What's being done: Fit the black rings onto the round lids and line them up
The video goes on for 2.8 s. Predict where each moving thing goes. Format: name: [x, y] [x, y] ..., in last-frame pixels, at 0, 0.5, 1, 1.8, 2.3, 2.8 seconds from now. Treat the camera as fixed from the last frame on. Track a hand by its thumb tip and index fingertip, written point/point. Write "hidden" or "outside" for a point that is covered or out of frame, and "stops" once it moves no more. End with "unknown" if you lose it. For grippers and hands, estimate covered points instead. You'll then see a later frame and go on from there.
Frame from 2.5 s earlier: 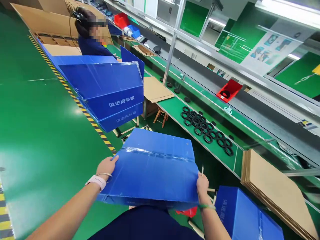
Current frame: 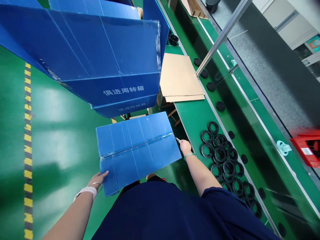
small silver knife: [178, 141] [135, 139] [89, 162] [85, 153] [105, 158] [133, 147]
right hand: [180, 141]/[180, 144] [140, 140]/[140, 139] [87, 158]/[92, 159] [86, 149]/[91, 150] [108, 157]/[112, 156] [137, 146]/[139, 144]

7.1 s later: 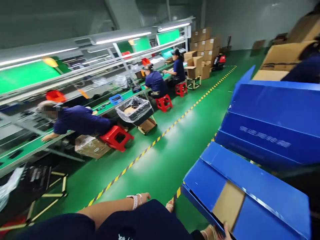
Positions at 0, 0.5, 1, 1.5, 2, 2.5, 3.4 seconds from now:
blue corrugated plastic box: [245, 199] [245, 199] [245, 199] [246, 194] [240, 176] [244, 172] [233, 171]
left hand: [153, 204]/[152, 200] [186, 213]/[184, 208] unknown

